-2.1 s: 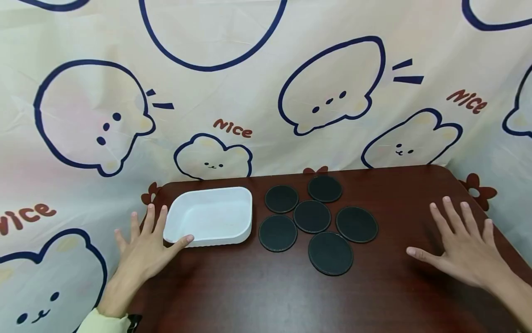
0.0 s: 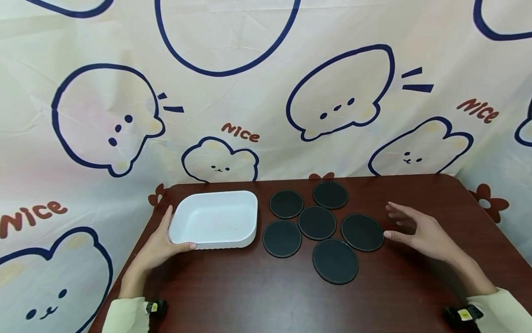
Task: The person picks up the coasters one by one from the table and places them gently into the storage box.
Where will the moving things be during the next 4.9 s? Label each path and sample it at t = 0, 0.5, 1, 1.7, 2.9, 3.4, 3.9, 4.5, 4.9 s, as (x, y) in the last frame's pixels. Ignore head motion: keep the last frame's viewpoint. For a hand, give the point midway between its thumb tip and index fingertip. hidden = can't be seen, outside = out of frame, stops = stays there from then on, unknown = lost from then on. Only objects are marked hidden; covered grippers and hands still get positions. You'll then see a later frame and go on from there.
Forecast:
round black coaster: (362, 232) (362, 232) (362, 232) (364, 233) (367, 229) (363, 223) (360, 222) (357, 220) (344, 219)
right hand: (381, 218) (368, 216) (358, 222) (361, 221) (368, 217) (368, 210) (366, 209) (363, 208) (351, 208)

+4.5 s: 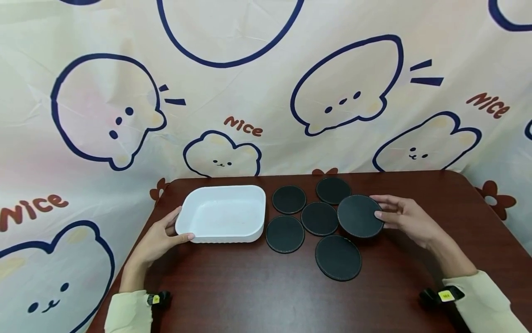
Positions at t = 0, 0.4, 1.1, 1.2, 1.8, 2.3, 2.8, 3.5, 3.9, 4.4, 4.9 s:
round black coaster: (361, 216) (347, 215) (323, 211) (317, 210) (294, 208) (276, 206) (259, 207) (244, 208) (237, 207) (235, 210) (238, 214)
right hand: (368, 204) (355, 204) (330, 200) (325, 199) (302, 197) (285, 196) (270, 197) (253, 198) (246, 197) (241, 199) (238, 201)

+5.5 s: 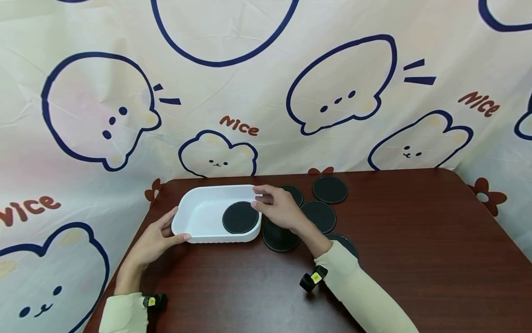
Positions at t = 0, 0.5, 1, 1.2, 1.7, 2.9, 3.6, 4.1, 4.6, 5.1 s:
right hand: (247, 196) (265, 200) (293, 205) (305, 208) (330, 214) (337, 229) (331, 239) (330, 247) (331, 245) (336, 245)

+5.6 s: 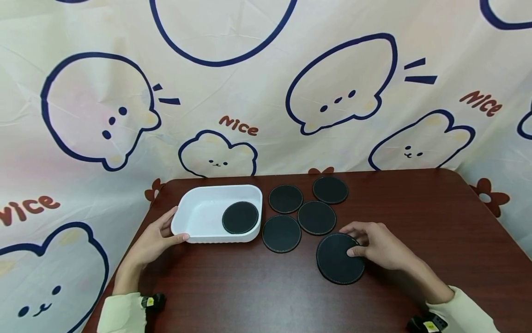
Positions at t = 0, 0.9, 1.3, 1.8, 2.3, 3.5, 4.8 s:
round black coaster: (341, 258) (338, 257) (335, 248) (328, 238) (316, 226) (272, 213) (238, 209)
right hand: (337, 243) (336, 239) (338, 230) (334, 222) (323, 212) (282, 201) (246, 197)

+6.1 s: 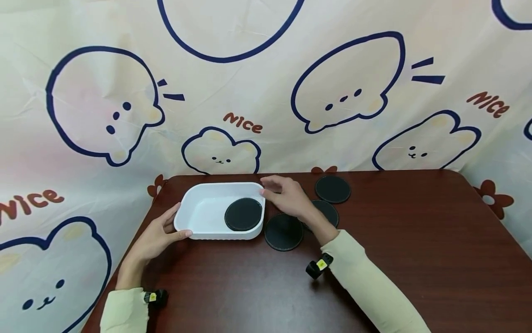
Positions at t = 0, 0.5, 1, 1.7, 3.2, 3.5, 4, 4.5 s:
right hand: (255, 187) (295, 186) (316, 186) (334, 180) (329, 182) (331, 181) (335, 180) (341, 178)

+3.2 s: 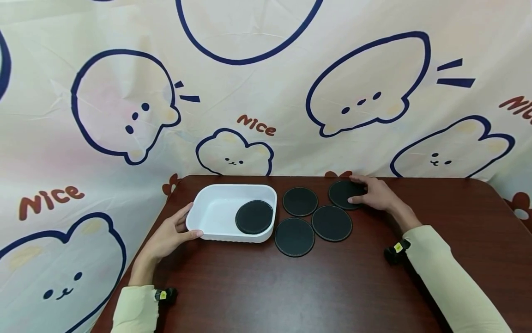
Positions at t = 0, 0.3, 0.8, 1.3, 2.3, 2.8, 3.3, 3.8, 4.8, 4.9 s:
round black coaster: (347, 194) (348, 195) (350, 194) (354, 195) (341, 194) (322, 200) (307, 204) (299, 210) (268, 205) (264, 204)
right hand: (344, 188) (346, 187) (350, 185) (356, 184) (347, 183) (330, 188) (317, 192) (308, 198) (277, 192) (275, 192)

